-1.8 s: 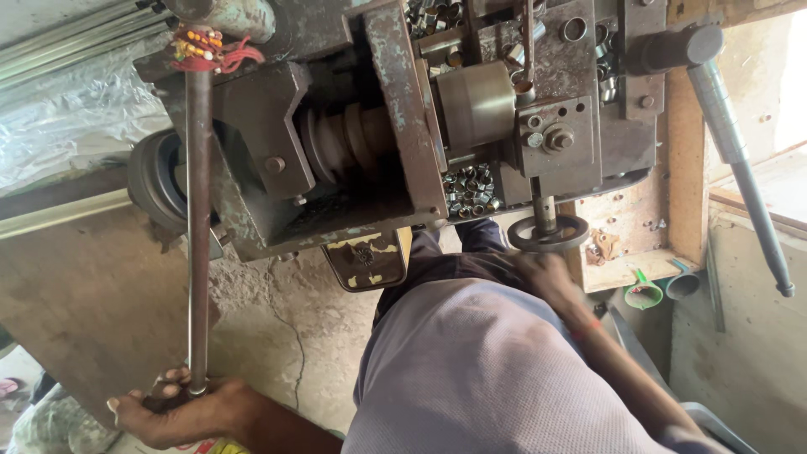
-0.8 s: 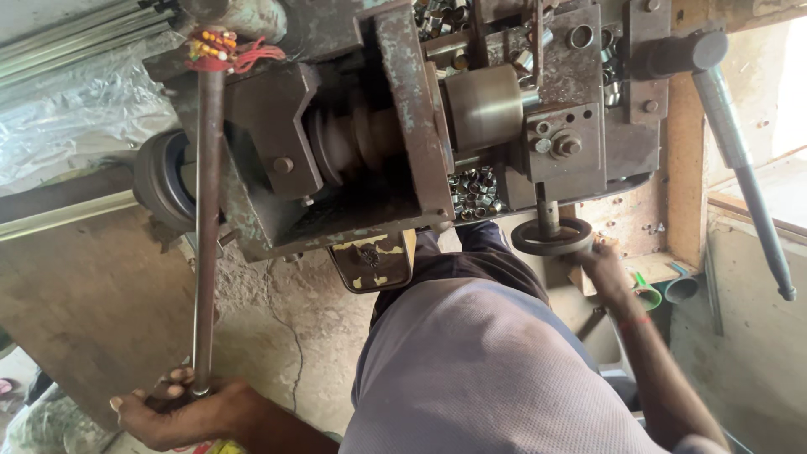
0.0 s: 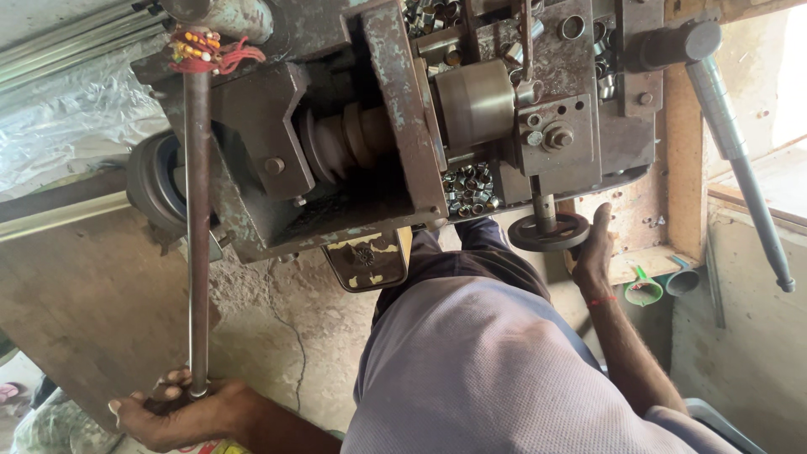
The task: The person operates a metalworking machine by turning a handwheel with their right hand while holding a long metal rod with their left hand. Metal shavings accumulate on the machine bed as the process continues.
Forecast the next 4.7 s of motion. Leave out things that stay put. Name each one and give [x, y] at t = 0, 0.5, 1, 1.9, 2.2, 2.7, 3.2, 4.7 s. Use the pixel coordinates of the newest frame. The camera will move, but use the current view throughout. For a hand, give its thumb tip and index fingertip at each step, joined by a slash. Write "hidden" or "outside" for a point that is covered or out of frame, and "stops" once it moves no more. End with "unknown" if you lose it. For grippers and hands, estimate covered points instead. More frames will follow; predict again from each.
left hand: [114, 409]/[138, 401] [111, 409]/[137, 403] [178, 387]/[141, 397] [113, 413]/[137, 405] stops
right hand: [609, 207]/[562, 217] [515, 246]/[516, 248] [526, 248]/[517, 240] [564, 234]/[541, 246] [610, 209]/[563, 218] [610, 207]/[560, 217] [553, 237]/[555, 225] [611, 208]/[563, 218]

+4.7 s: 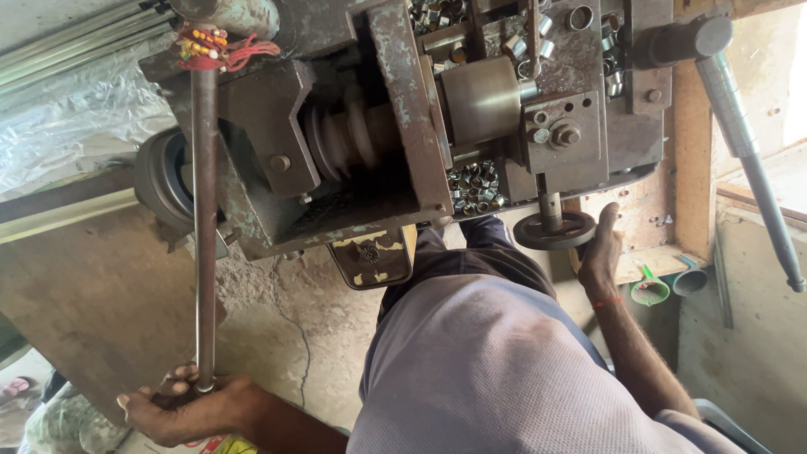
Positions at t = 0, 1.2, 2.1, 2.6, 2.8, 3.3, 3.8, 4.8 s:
left hand: [120, 405]/[145, 396] [161, 397]/[153, 391] [122, 401]/[145, 395] stops
right hand: [618, 205]/[568, 215] [533, 240]/[527, 235] [586, 223]/[558, 229] [618, 202]/[568, 213] [603, 214]/[567, 227] [567, 253]/[556, 248] [529, 241]/[524, 241] [618, 206]/[572, 215]

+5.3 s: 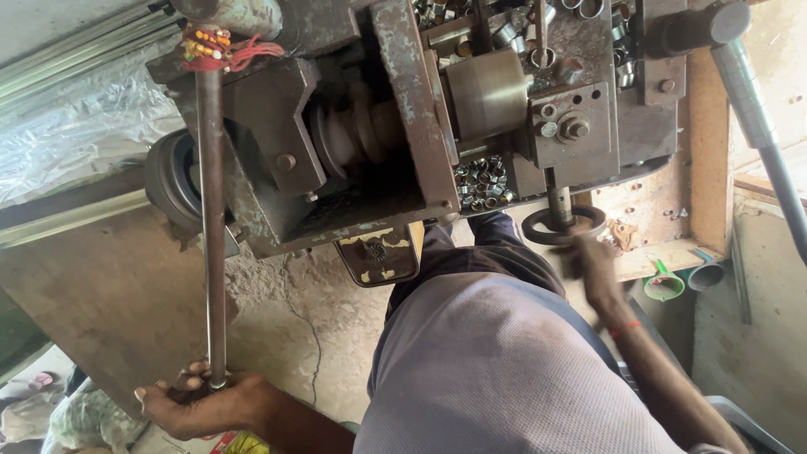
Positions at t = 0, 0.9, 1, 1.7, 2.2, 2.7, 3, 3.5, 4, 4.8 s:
right hand: [579, 228]/[558, 245] [548, 239]/[539, 239] [545, 246]/[537, 247] [632, 201]/[582, 207] [624, 205]/[579, 212] [584, 236]/[576, 236] [546, 235]/[542, 229] [579, 229]/[568, 230] [631, 201]/[582, 210] [562, 230]/[554, 246]

